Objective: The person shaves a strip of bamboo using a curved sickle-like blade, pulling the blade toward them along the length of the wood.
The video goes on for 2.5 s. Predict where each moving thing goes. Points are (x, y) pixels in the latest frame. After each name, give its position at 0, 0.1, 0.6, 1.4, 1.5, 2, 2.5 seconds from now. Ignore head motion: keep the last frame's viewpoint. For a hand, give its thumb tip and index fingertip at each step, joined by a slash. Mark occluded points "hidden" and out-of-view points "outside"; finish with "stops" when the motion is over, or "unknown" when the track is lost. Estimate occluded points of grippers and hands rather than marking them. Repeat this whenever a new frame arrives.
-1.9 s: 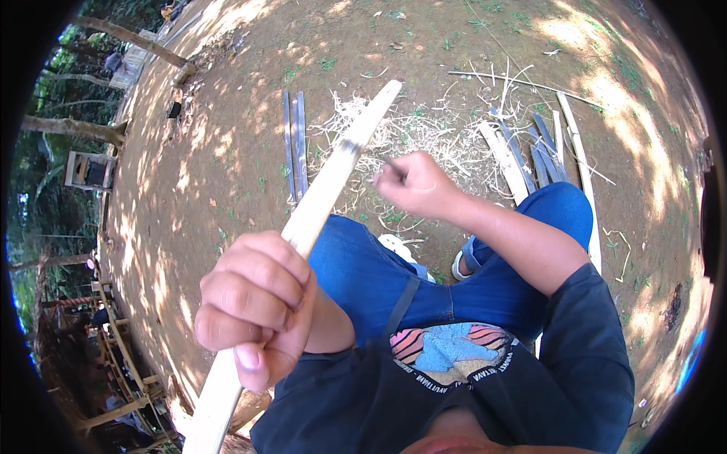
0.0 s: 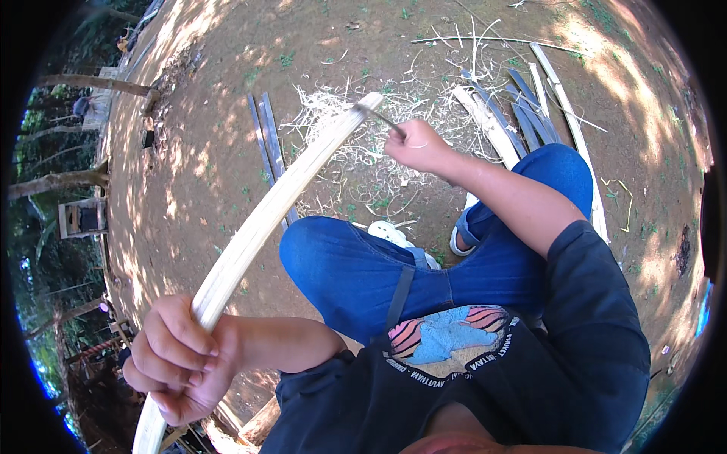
long pale bamboo strip: (252, 233) (250, 235) (251, 225) (230, 202) (212, 206) (167, 192) (247, 65)
curved sickle with wooden handle: (396, 129) (395, 130) (361, 161) (416, 127) (411, 124) (450, 69) (418, 85)
left hand: (162, 404)/(176, 389) (168, 414)/(179, 399) (154, 397)/(170, 384) (140, 400)/(155, 391) (132, 393)/(147, 385) (267, 151)/(266, 141) (348, 127)/(352, 113)
right hand: (388, 152)/(398, 157) (386, 149)/(396, 156) (367, 171)/(387, 175) (409, 141)/(420, 148) (403, 137)/(413, 145) (421, 70)/(432, 83) (386, 98)/(397, 111)

